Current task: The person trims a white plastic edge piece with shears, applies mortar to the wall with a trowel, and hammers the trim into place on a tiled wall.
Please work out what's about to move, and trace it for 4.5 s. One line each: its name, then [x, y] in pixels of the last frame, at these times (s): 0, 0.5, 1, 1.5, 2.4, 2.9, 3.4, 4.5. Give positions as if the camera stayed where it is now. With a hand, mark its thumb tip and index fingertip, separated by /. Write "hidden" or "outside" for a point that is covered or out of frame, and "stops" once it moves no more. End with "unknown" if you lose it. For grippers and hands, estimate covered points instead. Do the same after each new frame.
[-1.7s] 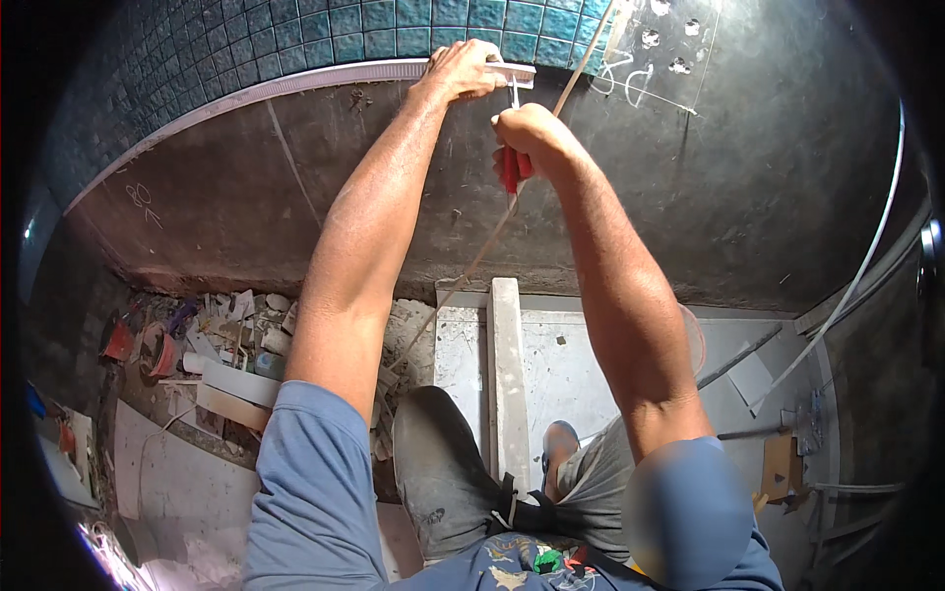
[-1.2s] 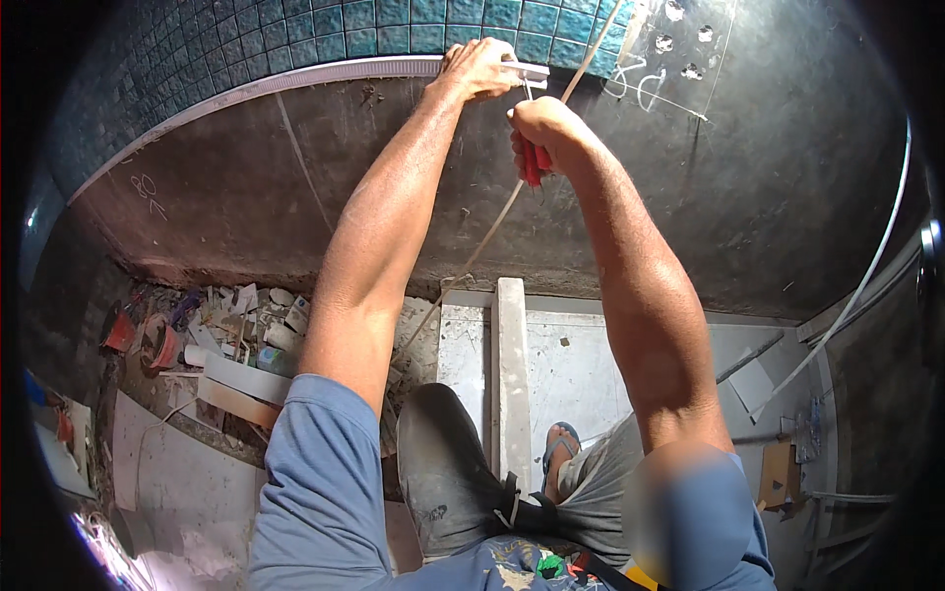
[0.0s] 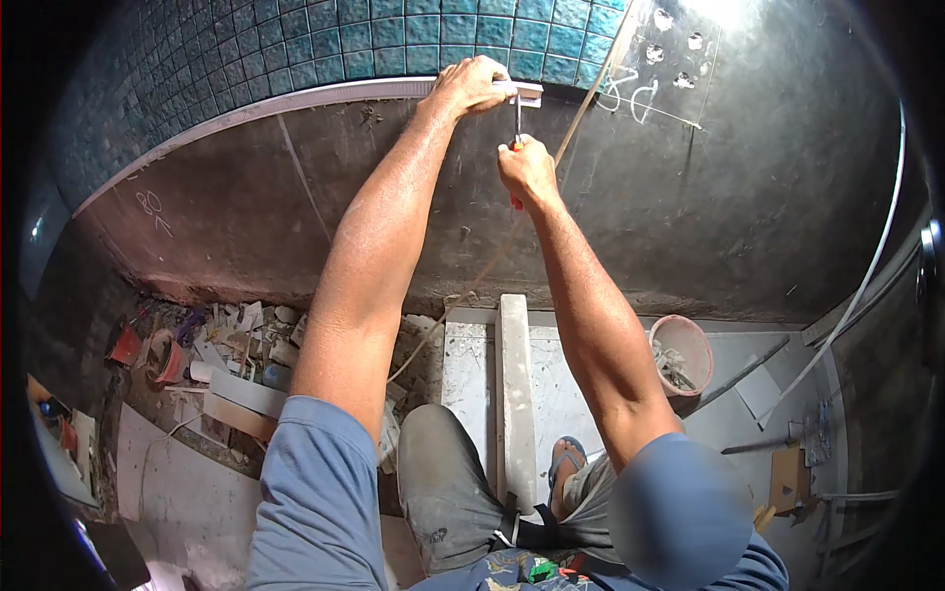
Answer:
red-handled shears: [518, 139] [516, 132] [515, 141] [518, 126] [527, 123] [525, 113] [525, 109] [629, 310]
long white edge trim: [276, 105] [282, 103] [277, 103] [280, 105] [287, 100] [276, 105] [281, 104] [298, 99]
right hand: [503, 149]/[511, 156] [501, 134]/[509, 140] [500, 139]/[509, 153] [496, 122]/[506, 141] [505, 120]/[522, 138] [502, 117]/[518, 139] [513, 116]/[519, 131] [615, 303]/[603, 303]

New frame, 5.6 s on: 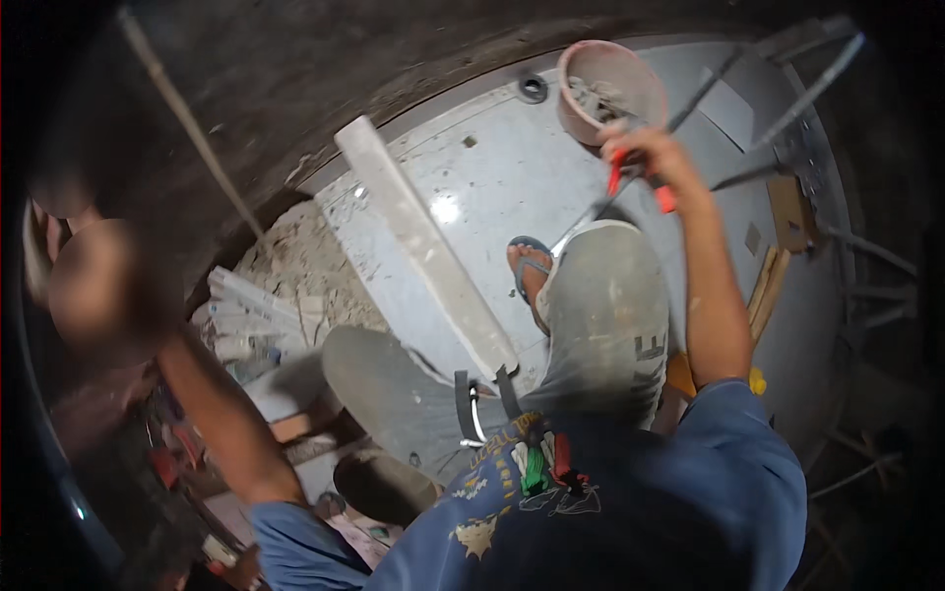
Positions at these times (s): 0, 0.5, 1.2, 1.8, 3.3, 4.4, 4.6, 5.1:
red-handled shears: [635, 160] [580, 221] [576, 197] stops
long grey metal strip: [675, 126] [675, 126] [675, 126] [638, 172] [703, 103] stops
right hand: [620, 142]/[608, 142] [574, 199]/[593, 190] [594, 96]/[593, 89] [619, 176]/[636, 183] [598, 109]/[595, 105] [627, 67]/[626, 61] [648, 54]/[648, 41] [661, 53]/[660, 49]

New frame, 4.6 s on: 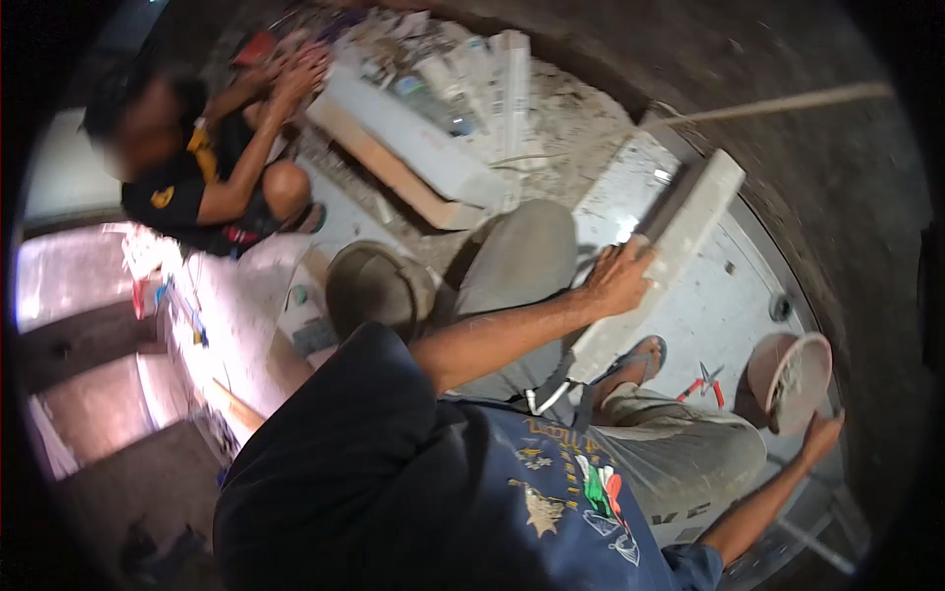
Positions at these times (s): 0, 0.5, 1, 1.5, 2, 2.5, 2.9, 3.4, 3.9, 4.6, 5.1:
small nail: hidden hidden hidden hidden [642, 348] [602, 268] hidden hidden hidden [336, 325] [423, 291]
left hand: [647, 284]/[652, 249] [258, 312]/[243, 310] [348, 246]/[350, 237] [582, 336]/[594, 322] [640, 340]/[649, 332] [585, 270]/[595, 267] [558, 268]/[564, 263] [194, 365]/[193, 370] [109, 444]/[119, 462] [326, 313]/[328, 312] [432, 286]/[435, 285]
right hand: [825, 416]/[834, 412] [828, 427]/[830, 424] [838, 430]/[838, 431] [871, 453]/[872, 440] [663, 349]/[665, 351] [885, 484]/[884, 484] [863, 444]/[874, 441] [830, 330]/[827, 323] [826, 326]/[822, 323] [807, 335]/[813, 327] [796, 362]/[787, 367]

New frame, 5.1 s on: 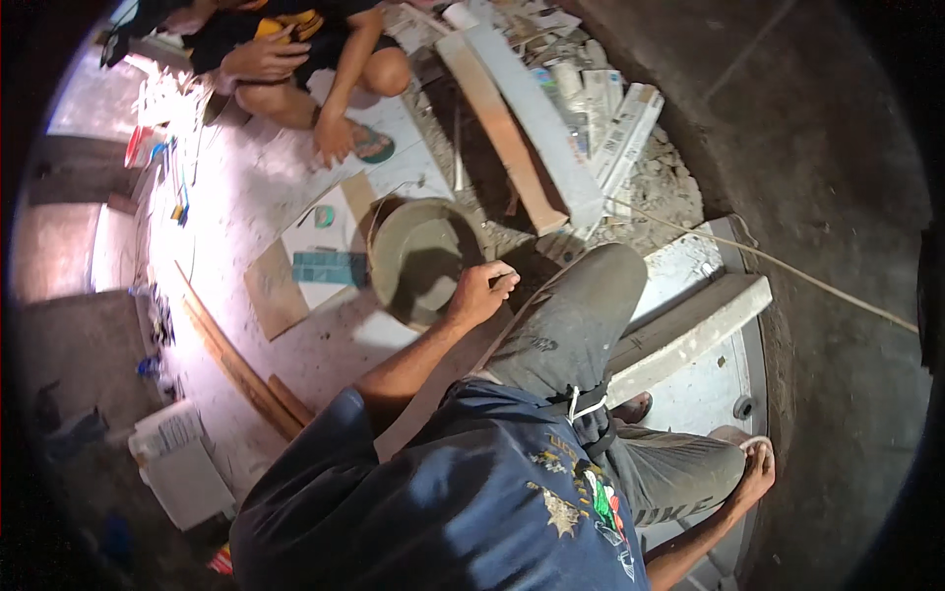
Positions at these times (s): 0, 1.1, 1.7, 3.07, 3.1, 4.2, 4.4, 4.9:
left hand: [515, 278]/[514, 277] [656, 346]/[652, 343] [658, 309]/[653, 304] [414, 581]/[414, 573] outside/[408, 586] outside outside outside
right hand: [765, 445]/[755, 447] [531, 453]/[530, 455] [698, 523]/[720, 523] [769, 501]/[754, 483] [776, 488]/[764, 472] [576, 513]/[589, 479] [672, 478]/[673, 458] [756, 505]/[751, 496]

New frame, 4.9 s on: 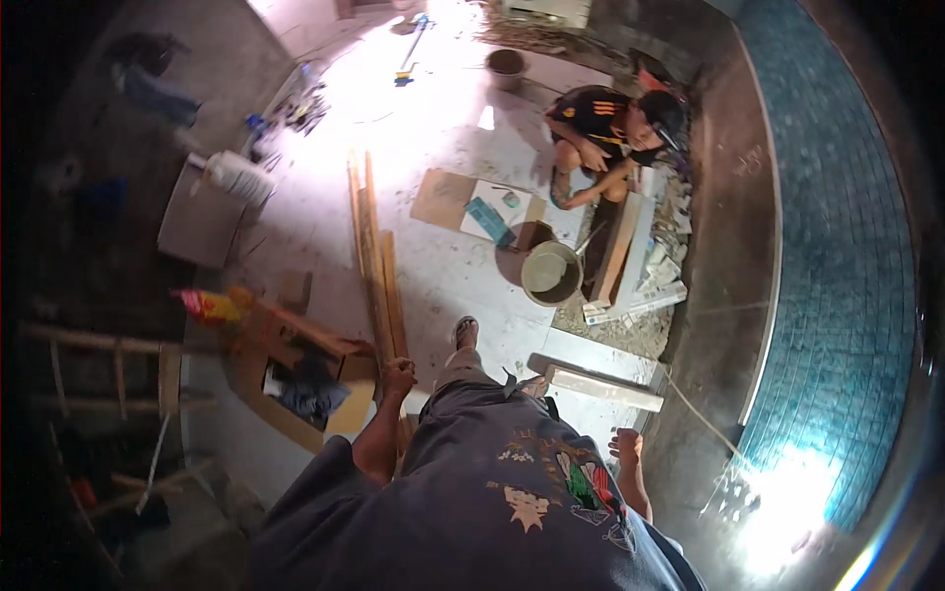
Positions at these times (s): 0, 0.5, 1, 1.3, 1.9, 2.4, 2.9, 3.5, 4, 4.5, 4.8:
left hand: [413, 364]/[414, 363] [384, 281]/[385, 283] [380, 321]/[381, 315] [381, 313]/[380, 311] [369, 327]/[366, 324] [345, 280]/[347, 283] [342, 268]/[343, 270] [364, 281]/[362, 284] [424, 261]/[420, 264] [398, 285]/[394, 288] [355, 304]/[354, 306]
right hand: [619, 429]/[617, 431] [555, 411]/[552, 412] [567, 421]/[564, 423] [559, 418]/[556, 420] [578, 386]/[578, 388] [534, 348]/[536, 353] [527, 385]/[526, 386] [509, 411]/[503, 412] [493, 431]/[484, 414] [525, 421]/[520, 423] [549, 373]/[546, 377]

